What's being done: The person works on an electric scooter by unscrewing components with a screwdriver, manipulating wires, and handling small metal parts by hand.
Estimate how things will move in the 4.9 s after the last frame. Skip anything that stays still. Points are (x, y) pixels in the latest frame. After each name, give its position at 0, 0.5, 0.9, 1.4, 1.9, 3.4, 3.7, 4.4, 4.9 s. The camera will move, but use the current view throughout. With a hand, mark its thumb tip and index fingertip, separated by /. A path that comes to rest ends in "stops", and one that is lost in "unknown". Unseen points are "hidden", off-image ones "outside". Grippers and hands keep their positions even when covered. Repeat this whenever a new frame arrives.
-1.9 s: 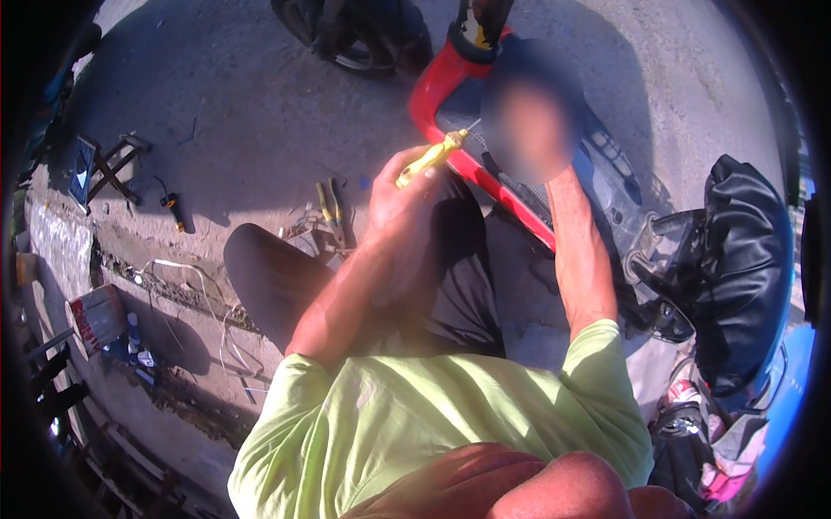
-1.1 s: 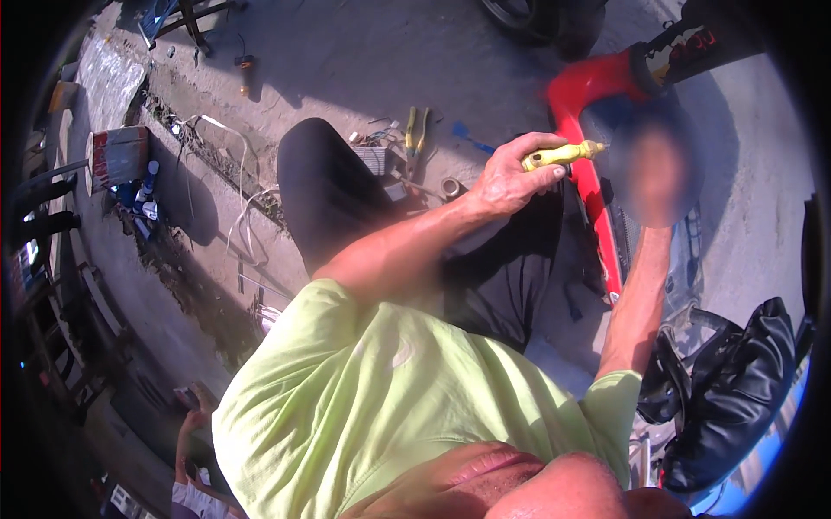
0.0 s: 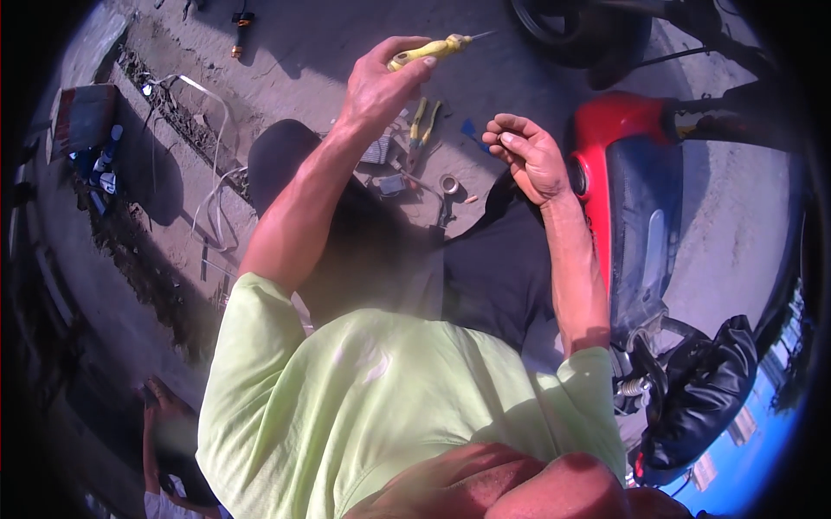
yellow-handled screwdriver: (439, 49) (482, 71) (494, 96) (499, 108) (499, 109) (500, 109) (498, 109) (534, 118) (541, 116)
small metal screw: (500, 136) (574, 114) (599, 129) (593, 130) (596, 130) (594, 130) (593, 132) (643, 140) (658, 138)
left hand: (433, 62)/(427, 47) (451, 80)/(456, 66) (460, 98)/(467, 84) (466, 109)/(473, 93) (464, 110)/(473, 94) (462, 113)/(473, 96) (466, 108)/(471, 94) (494, 129)/(502, 101) (499, 116)/(512, 112)
right hand: (507, 134)/(496, 118) (581, 114)/(570, 100) (607, 132)/(607, 111) (597, 136)/(597, 113) (600, 137)/(598, 113) (598, 137)/(595, 111) (601, 139)/(594, 113) (646, 148)/(641, 116) (664, 145)/(664, 111)

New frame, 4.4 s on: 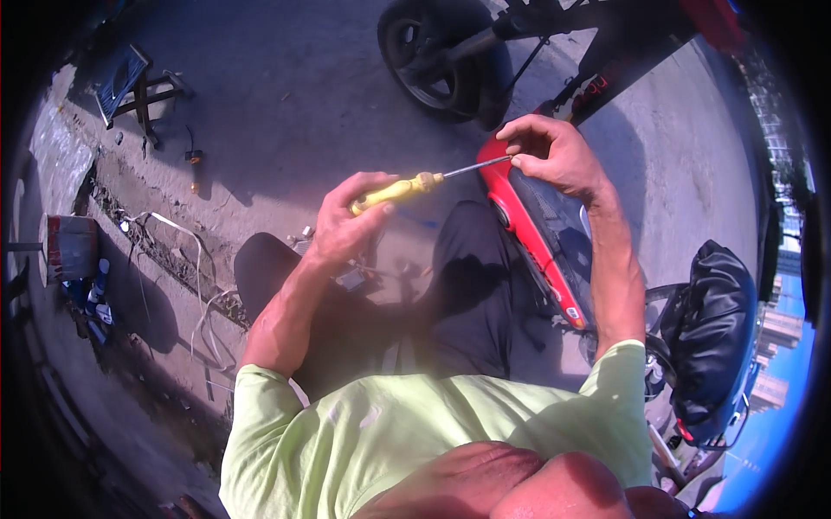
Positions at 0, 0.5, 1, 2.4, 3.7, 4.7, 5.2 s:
yellow-handled screwdriver: (419, 184) (427, 180) (456, 161) outside outside hidden hidden
small metal screw: (513, 156) (520, 147) (562, 107) hidden hidden hidden hidden
left hand: (390, 206)/(392, 181) (393, 194)/(406, 186) (424, 191)/(427, 167) (636, 18)/outside outside outside outside
right hand: (518, 161)/(504, 137) (526, 149)/(517, 122) (559, 114)/(550, 103) outside (682, 11)/outside outside outside

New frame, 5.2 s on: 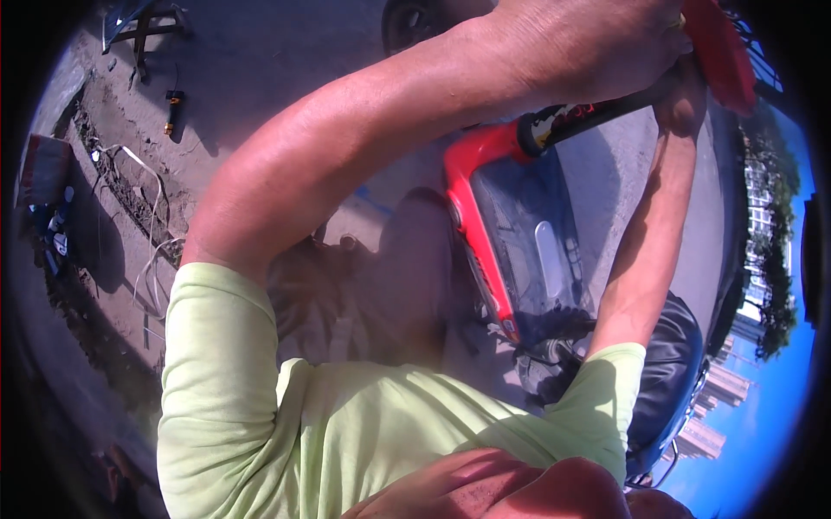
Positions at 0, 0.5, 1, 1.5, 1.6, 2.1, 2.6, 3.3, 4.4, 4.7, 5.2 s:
yellow-handled screwdriver: hidden hidden (691, 23) (684, 20) (682, 20) (686, 25) (671, 23) (688, 37) (665, 13) (665, 18) hidden

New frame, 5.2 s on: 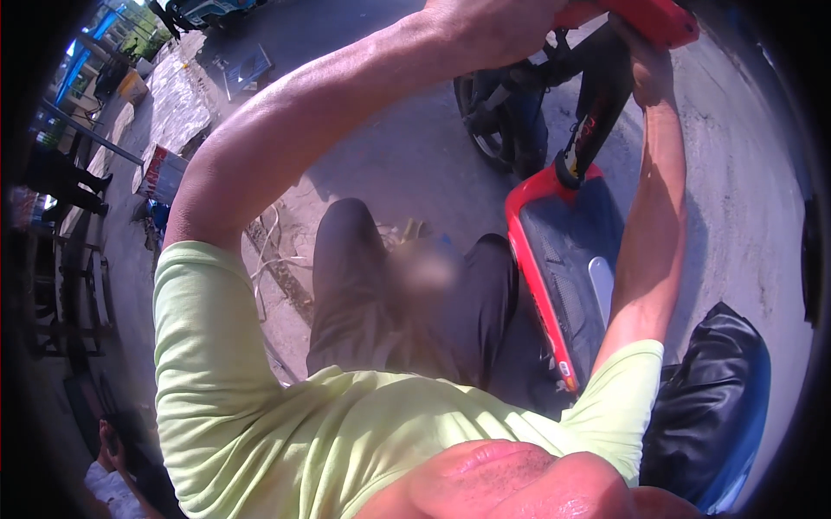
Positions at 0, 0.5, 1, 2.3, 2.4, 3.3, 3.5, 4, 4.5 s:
yellow-handled screwdriver: hidden hidden hidden (488, 21) (475, 5) outside (539, 3) outside (535, 5)
left hand: (553, 3)/outside (534, 1)/outside outside outside (506, 1)/outside outside (514, 2)/outside outside (519, 13)/outside
right hand: (616, 19)/(618, 6) (599, 15)/(599, 5) (603, 18)/(601, 10) (601, 21)/(598, 14) (604, 22)/(602, 15) (594, 22)/(594, 10) (596, 22)/(596, 7) stops

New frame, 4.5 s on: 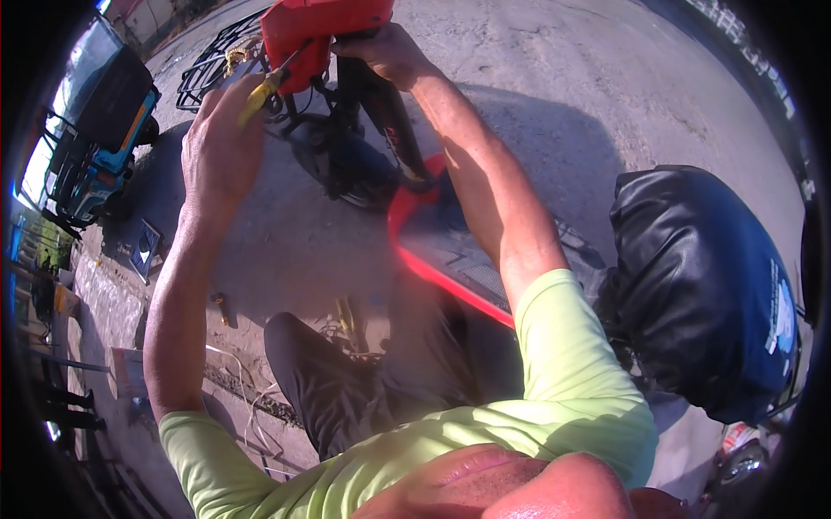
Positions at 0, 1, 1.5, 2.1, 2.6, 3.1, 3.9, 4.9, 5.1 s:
left hand: (259, 105)/(258, 76) (255, 96)/(257, 82) (217, 84)/(233, 84) (220, 89)/(228, 82) (260, 105)/(249, 88) (231, 102)/(234, 98) (258, 107)/(248, 85) (256, 104)/(238, 75) (248, 104)/(231, 77)

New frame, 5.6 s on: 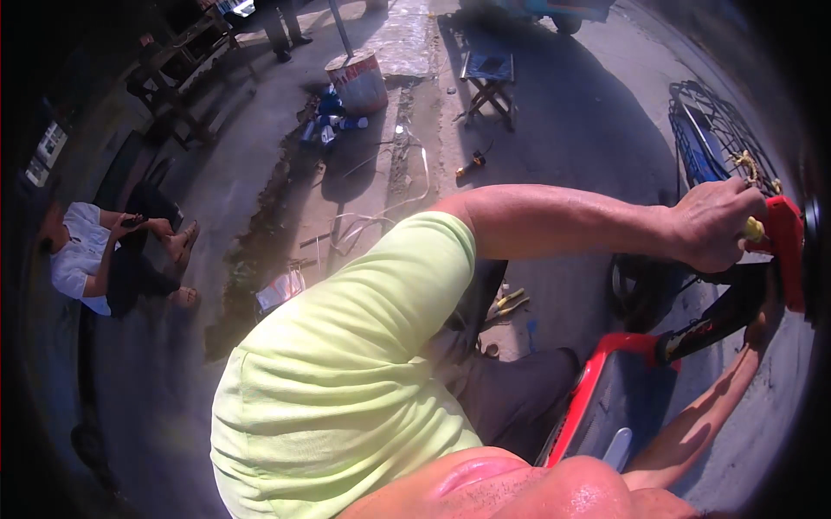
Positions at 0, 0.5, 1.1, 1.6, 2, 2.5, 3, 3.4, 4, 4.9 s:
left hand: (742, 247)/(757, 214) (755, 246)/(756, 219) (752, 241)/(757, 209) (755, 243)/(755, 213) (758, 246)/(763, 211) (743, 226)/(762, 191) (747, 214)/(762, 188) (732, 220)/(765, 211) (739, 220)/(752, 215) (757, 243)/(770, 233)
right hand: (775, 260)/(773, 253) (776, 261)/(775, 254) (774, 255)/(772, 246) (778, 263)/(777, 253) (779, 270)/(779, 258) (764, 255)/(768, 245) (765, 250)/(779, 239) (764, 253)/(776, 237) (761, 252)/(779, 236) (773, 267)/(779, 257)

